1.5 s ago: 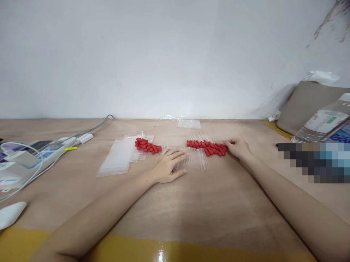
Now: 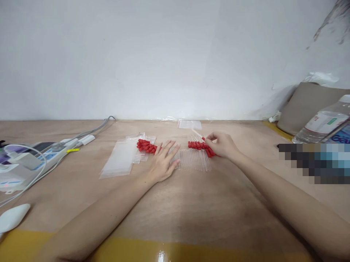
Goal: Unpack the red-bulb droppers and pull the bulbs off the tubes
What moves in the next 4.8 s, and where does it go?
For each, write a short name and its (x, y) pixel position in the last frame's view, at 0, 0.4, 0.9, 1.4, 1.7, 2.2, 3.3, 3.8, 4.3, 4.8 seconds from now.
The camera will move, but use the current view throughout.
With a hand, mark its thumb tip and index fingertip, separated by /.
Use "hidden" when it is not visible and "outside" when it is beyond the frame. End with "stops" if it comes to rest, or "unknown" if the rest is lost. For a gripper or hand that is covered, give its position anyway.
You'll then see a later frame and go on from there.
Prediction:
clear glass dropper tube: (197, 133) (186, 162) (187, 165) (187, 168) (188, 168) (180, 145) hidden hidden hidden hidden
red rubber dropper bulb: (204, 139) (193, 162) (193, 165) (194, 168) (195, 168) (228, 138) hidden hidden hidden hidden
clear glass dropper tube: hidden hidden hidden hidden hidden hidden hidden (212, 129) (191, 163) (188, 166)
red rubber dropper bulb: hidden hidden hidden hidden hidden hidden hidden (217, 139) (200, 163) (195, 166)
left hand: (178, 161)/(181, 147) (186, 163)/(191, 160) (188, 164)/(191, 161) (186, 168)/(188, 168) (185, 167)/(187, 168) (173, 153)/(180, 144) (188, 171)/(192, 160) (188, 170)/(191, 157) (188, 163)/(194, 154) (191, 165)/(193, 161)
right hand: (207, 141)/(207, 143) (199, 165)/(196, 165) (194, 165)/(187, 159) (196, 170)/(191, 166) (200, 170)/(194, 166) (230, 139)/(228, 134) (212, 141)/(217, 143) (213, 134)/(216, 137) (197, 162)/(197, 163) (195, 166)/(194, 164)

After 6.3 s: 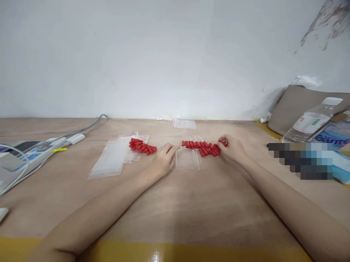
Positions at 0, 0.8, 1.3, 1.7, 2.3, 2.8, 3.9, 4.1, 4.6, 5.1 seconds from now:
clear glass dropper tube: hidden hidden hidden hidden (185, 164) (184, 167) (175, 149) (178, 148) hidden hidden
red rubber dropper bulb: hidden hidden hidden hidden (194, 165) (191, 168) (221, 143) (221, 147) hidden hidden
left hand: (173, 153)/(180, 148) (189, 174)/(188, 162) (185, 171)/(187, 160) (183, 170)/(186, 159) (186, 166)/(190, 161) (184, 169)/(187, 167) (171, 155)/(178, 148) (175, 153)/(181, 149) (183, 166)/(187, 162) (181, 172)/(185, 160)
right hand: (220, 144)/(219, 139) (218, 142)/(215, 141) (204, 140)/(207, 142) unknown

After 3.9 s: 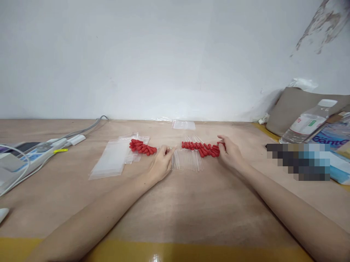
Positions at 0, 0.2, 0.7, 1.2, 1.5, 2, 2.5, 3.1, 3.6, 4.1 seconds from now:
clear glass dropper tube: hidden hidden hidden hidden hidden (194, 137) (189, 163) (185, 166) (186, 170) (177, 153)
red rubber dropper bulb: hidden hidden hidden hidden hidden (199, 144) (198, 165) (192, 167) (194, 171) (211, 145)
left hand: (171, 155)/(178, 148) (175, 154)/(181, 149) (183, 167)/(186, 163) (181, 172)/(185, 161) (179, 169)/(183, 161) (180, 168)/(182, 158) (185, 163)/(191, 155) (187, 167)/(188, 165) (187, 170)/(184, 171) (173, 155)/(173, 155)
right hand: (221, 145)/(217, 137) (217, 148)/(215, 146) (216, 149)/(213, 149) (208, 144)/(207, 146) (197, 141)/(201, 145) (197, 139)/(199, 140) (197, 163)/(197, 165) (193, 169)/(188, 165) (197, 172)/(191, 168) (215, 147)/(212, 143)

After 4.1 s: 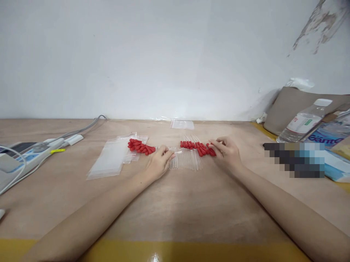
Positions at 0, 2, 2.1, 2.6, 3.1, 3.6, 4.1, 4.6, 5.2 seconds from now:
clear glass dropper tube: hidden hidden (194, 128) (186, 166) (185, 169) (186, 170) (178, 160) (180, 148) (181, 155)
red rubber dropper bulb: hidden hidden (201, 135) (194, 167) (192, 169) (193, 171) (207, 158) (220, 136) (216, 141)
left hand: (172, 155)/(172, 154) (184, 168)/(185, 156) (183, 164)/(184, 150) (186, 166)/(188, 164) (186, 168)/(186, 168) (186, 171)/(185, 170) (172, 161)/(173, 162) (176, 153)/(181, 152) (187, 163)/(186, 163)

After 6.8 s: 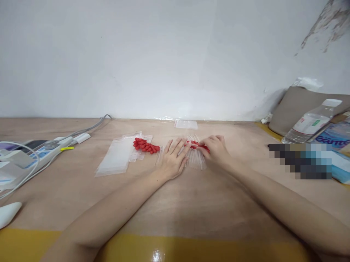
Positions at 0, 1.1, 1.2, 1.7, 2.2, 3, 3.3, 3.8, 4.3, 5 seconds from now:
clear glass dropper tube: (191, 144) (191, 166) (192, 166) (194, 165) (185, 150) (187, 153) hidden hidden hidden hidden
red rubber dropper bulb: (201, 146) (199, 168) (200, 168) (202, 166) (218, 143) (220, 141) hidden hidden hidden hidden
clear glass dropper tube: hidden hidden hidden hidden hidden hidden hidden (197, 138) (198, 129) (191, 161)
red rubber dropper bulb: hidden hidden hidden hidden hidden hidden hidden (201, 144) (205, 136) (198, 163)
left hand: (188, 158)/(192, 145) (194, 168)/(192, 169) (194, 169)/(192, 171) (194, 166)/(197, 169) (185, 152)/(183, 160) (187, 157)/(191, 159) (193, 163)/(191, 163) (192, 169)/(193, 157) (190, 160)/(191, 145) (194, 163)/(195, 161)
right hand: (199, 146)/(200, 147) (200, 169)/(196, 164) (201, 169)/(197, 165) (207, 167)/(199, 162) (220, 151)/(215, 147) (218, 142)/(219, 141) (219, 137)/(220, 139) (199, 143)/(203, 144) (204, 133)/(203, 135) (198, 164)/(196, 161)

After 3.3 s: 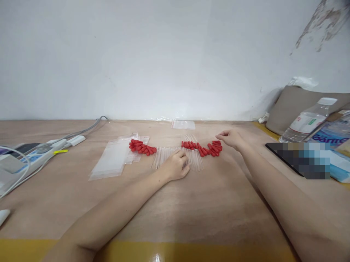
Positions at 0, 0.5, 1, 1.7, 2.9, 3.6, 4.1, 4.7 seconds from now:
clear glass dropper tube: hidden (195, 139) (195, 129) (188, 162) (191, 168) (183, 152) (186, 152) hidden
red rubber dropper bulb: hidden (199, 145) (202, 136) (196, 164) (200, 169) (216, 142) stops
left hand: (190, 164)/(189, 164) (190, 170)/(190, 158) (187, 162)/(188, 146) (192, 164)/(192, 162) (192, 168)/(193, 169) (182, 155)/(183, 154) (184, 157)/(188, 159) (193, 171)/(193, 159)
right hand: (216, 137)/(217, 139) (196, 144)/(201, 144) (201, 134)/(200, 136) (195, 165)/(193, 162) (202, 168)/(196, 168) (216, 144)/(214, 140) (215, 141)/(216, 142) (213, 136)/(214, 138)

